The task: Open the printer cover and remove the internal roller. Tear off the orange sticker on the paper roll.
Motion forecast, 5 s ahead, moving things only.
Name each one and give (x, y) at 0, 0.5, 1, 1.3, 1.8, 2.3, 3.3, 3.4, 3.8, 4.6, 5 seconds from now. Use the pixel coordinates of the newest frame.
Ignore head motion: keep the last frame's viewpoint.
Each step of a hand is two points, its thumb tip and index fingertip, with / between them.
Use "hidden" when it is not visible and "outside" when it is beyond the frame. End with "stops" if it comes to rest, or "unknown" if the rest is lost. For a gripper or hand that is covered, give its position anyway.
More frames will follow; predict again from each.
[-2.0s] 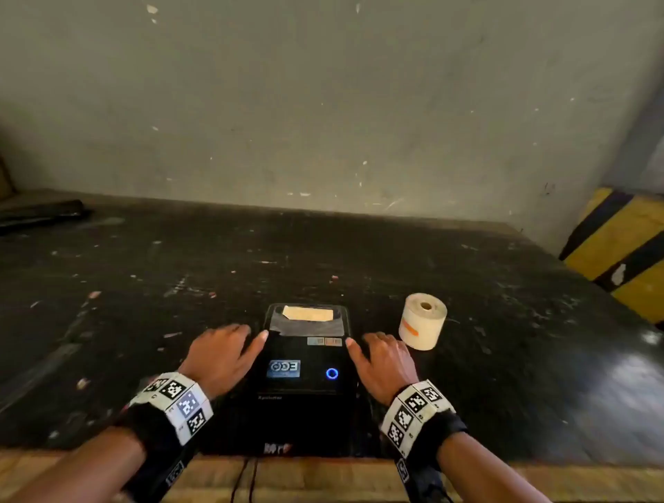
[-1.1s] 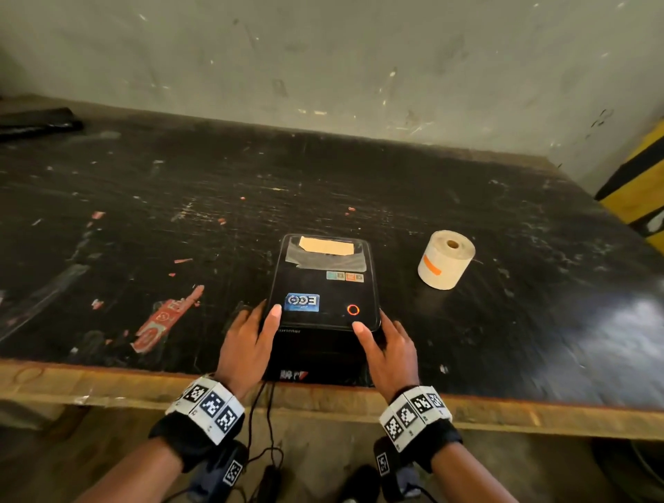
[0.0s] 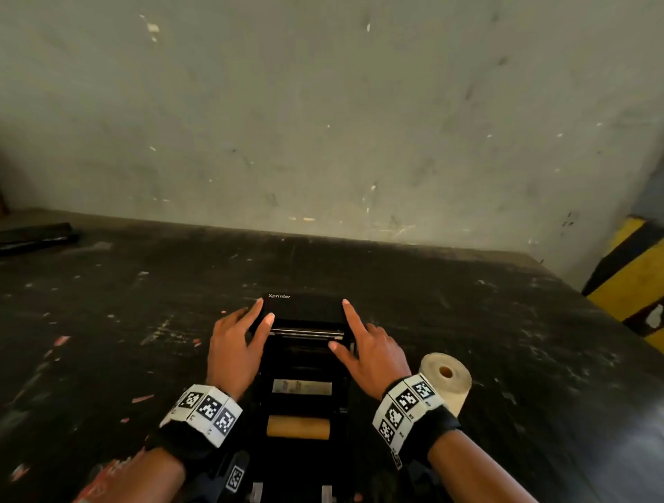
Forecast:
brown cardboard core: (299, 427) (299, 427) (301, 412) (338, 408) (503, 442) (527, 454) (442, 466) (443, 475) (445, 481) stops
black roller spindle: hidden hidden (335, 410) (379, 408) (560, 451) (583, 453) (493, 499) (487, 502) (485, 501) (494, 501) hidden
black roller end disc: hidden hidden (267, 409) (299, 398) (454, 414) (428, 444) (429, 449) (429, 449) (429, 449) hidden hidden
white paper roll: (444, 384) (444, 384) (444, 384) (444, 384) (444, 384) (444, 384) (444, 384) (444, 384) (444, 384) (457, 383) (490, 399)
orange sticker: (426, 398) (426, 398) (426, 398) (426, 398) (426, 398) (426, 398) (426, 398) (426, 398) (426, 398) (443, 383) (490, 390)
left hand: (272, 315)/(262, 300) (274, 387)/(260, 368) (275, 412)/(272, 410) (307, 409)/(314, 405) (464, 423)/(461, 417) (434, 452)/(422, 429) (445, 469)/(439, 453) (446, 478)/(441, 462) (443, 446)/(431, 427) (444, 403)/(446, 375) (486, 409)/(491, 370)
right hand: (332, 340)/(347, 296) (345, 382)/(367, 338) (323, 430)/(330, 393) (370, 425)/(373, 384) (548, 459)/(534, 432) (570, 463)/(561, 440) (514, 491)/(520, 501) (505, 493)/(508, 497) (504, 477)/(500, 466) (480, 394)/(466, 363) (515, 420)/(509, 383)

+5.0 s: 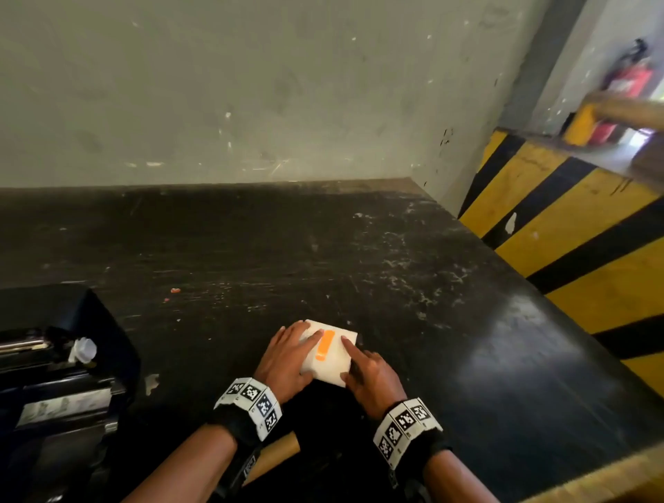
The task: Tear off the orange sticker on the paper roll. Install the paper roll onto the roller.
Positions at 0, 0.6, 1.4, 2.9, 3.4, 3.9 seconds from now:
white paper roll: (328, 353) (321, 359) (315, 354) (316, 354) (317, 357) (317, 363)
orange sticker: (325, 344) (318, 363) (318, 364) (401, 437) (405, 433) (408, 439)
left hand: (315, 369)/(323, 324) (311, 370)/(314, 337) (310, 364)/(312, 331) (309, 372)/(309, 334) (305, 376)/(310, 340) (295, 382)/(307, 348)
right hand: (342, 374)/(341, 334) (326, 369)/(330, 341) (322, 357)/(318, 358) (400, 440)/(394, 421) (380, 439)/(381, 395) (332, 463)/(334, 445)

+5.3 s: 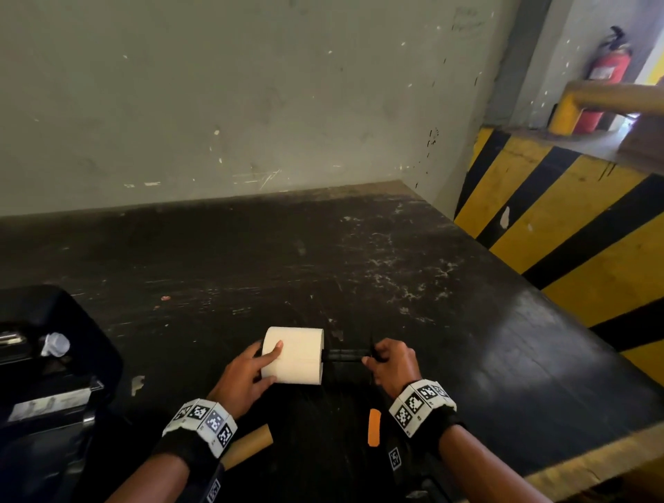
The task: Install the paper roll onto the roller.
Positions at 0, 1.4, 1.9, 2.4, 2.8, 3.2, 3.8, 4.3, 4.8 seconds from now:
black roller spindle: (348, 356) (323, 353) (306, 364) (235, 397) (234, 392) (233, 387) (231, 380) stops
black roller end disc: hidden hidden hidden hidden (216, 392) (210, 409) (213, 391) (234, 370) (236, 370)
white paper roll: (293, 356) (288, 360) (272, 376) (270, 374) (271, 372) (269, 372) stops
left hand: (274, 380)/(283, 339) (265, 396)/(279, 345) (249, 404)/(260, 367) (244, 403)/(261, 364) (207, 404)/(225, 379) (210, 433)/(215, 409) (211, 410)/(201, 398) (227, 390)/(224, 377) (235, 387)/(234, 369)
right hand: (361, 359)/(368, 352) (304, 353)/(311, 326) (283, 370)/(290, 344) (275, 383)/(283, 341) (274, 379)/(284, 342) (273, 377)/(284, 339) (273, 373)/(284, 336) (271, 372)/(283, 334) (271, 367)/(284, 330)

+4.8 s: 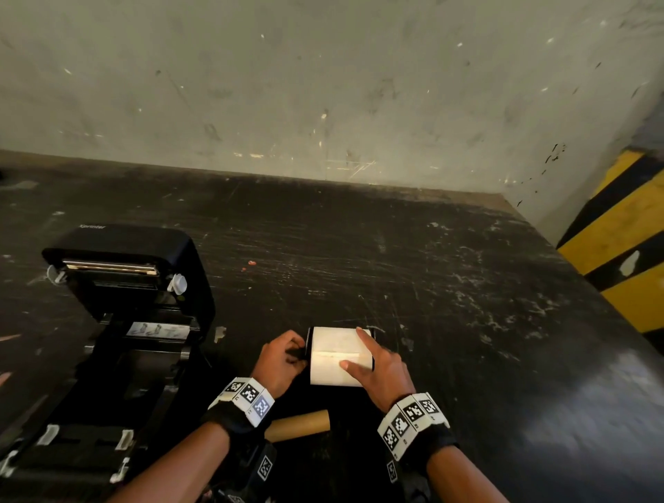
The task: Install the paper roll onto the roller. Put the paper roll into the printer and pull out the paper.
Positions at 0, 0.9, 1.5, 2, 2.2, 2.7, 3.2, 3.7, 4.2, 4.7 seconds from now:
white paper roll: (340, 357) (341, 356) (341, 356) (341, 356) (342, 356) (342, 363) (285, 337) (57, 349) (99, 364) (105, 368)
left hand: (304, 365)/(307, 348) (304, 361)/(309, 324) (335, 367)/(325, 327) (332, 372)/(324, 328) (333, 374)/(326, 329) (331, 382)/(325, 335) (266, 370)/(264, 304) (23, 389)/(50, 310) (79, 393)/(93, 332) (84, 393)/(98, 335)
right hand: (343, 358)/(361, 325) (345, 358)/(361, 325) (343, 360)/(362, 326) (347, 362)/(362, 326) (348, 362)/(362, 328) (348, 374)/(364, 338) (292, 359)/(316, 308) (68, 370)/(110, 307) (97, 382)/(134, 333) (113, 390)/(142, 344)

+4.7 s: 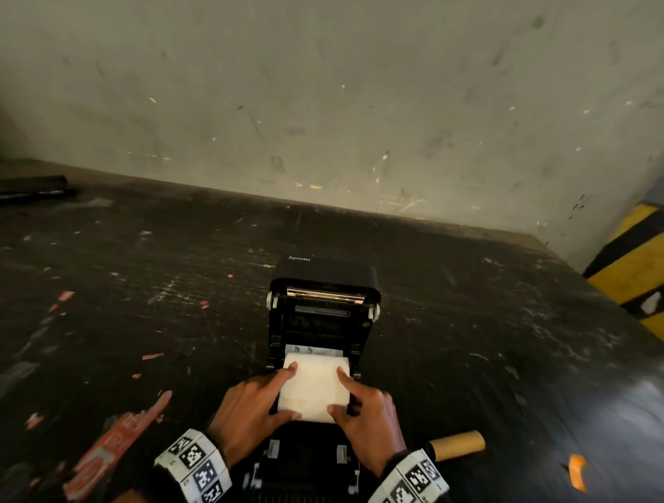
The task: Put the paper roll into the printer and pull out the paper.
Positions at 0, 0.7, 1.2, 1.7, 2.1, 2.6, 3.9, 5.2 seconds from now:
left hand: (302, 410)/(299, 356) (295, 429)/(299, 376) (287, 414)/(296, 385) (287, 417)/(280, 405) (285, 424)/(277, 416) (283, 428)/(272, 419) (279, 434)/(273, 422) (292, 499)/(299, 460)
right hand: (329, 408)/(341, 366) (330, 421)/(336, 377) (340, 422)/(336, 387) (341, 429)/(359, 380) (341, 432)/(367, 370) (339, 432)/(363, 371) (338, 435)/(358, 369) (322, 499)/(319, 454)

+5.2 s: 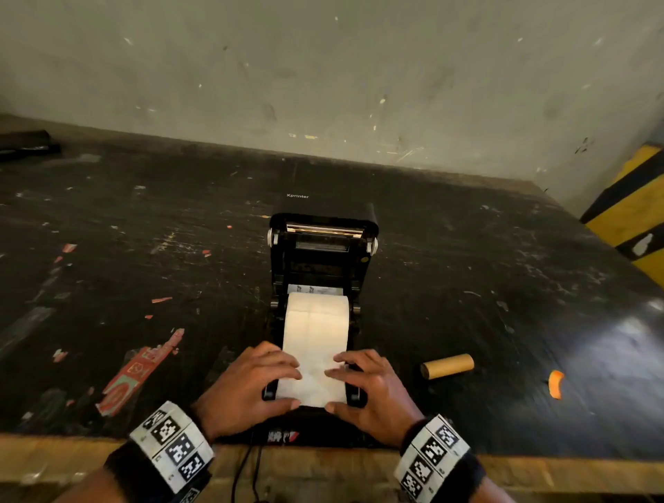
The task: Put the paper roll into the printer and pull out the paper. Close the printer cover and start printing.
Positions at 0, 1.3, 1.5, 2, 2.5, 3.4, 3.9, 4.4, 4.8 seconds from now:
black printer cover: (323, 234) (323, 234) (323, 234) (323, 234) (318, 224) (319, 307) (316, 330) (317, 337) (317, 336)
left hand: (302, 404)/(306, 377) (289, 483)/(299, 455) (286, 494)/(300, 465) (296, 341)/(296, 312) (288, 216)/(286, 201) (284, 354)/(283, 294) (275, 405)/(275, 334) (275, 413)/(273, 345) (274, 411)/(271, 344)
right hand: (328, 405)/(324, 371) (340, 478)/(325, 465) (340, 491)/(325, 474) (349, 344)/(350, 302) (348, 228)/(358, 208) (362, 361)/(364, 306) (354, 400)/(360, 340) (354, 408)/(363, 346) (354, 413)/(363, 350)

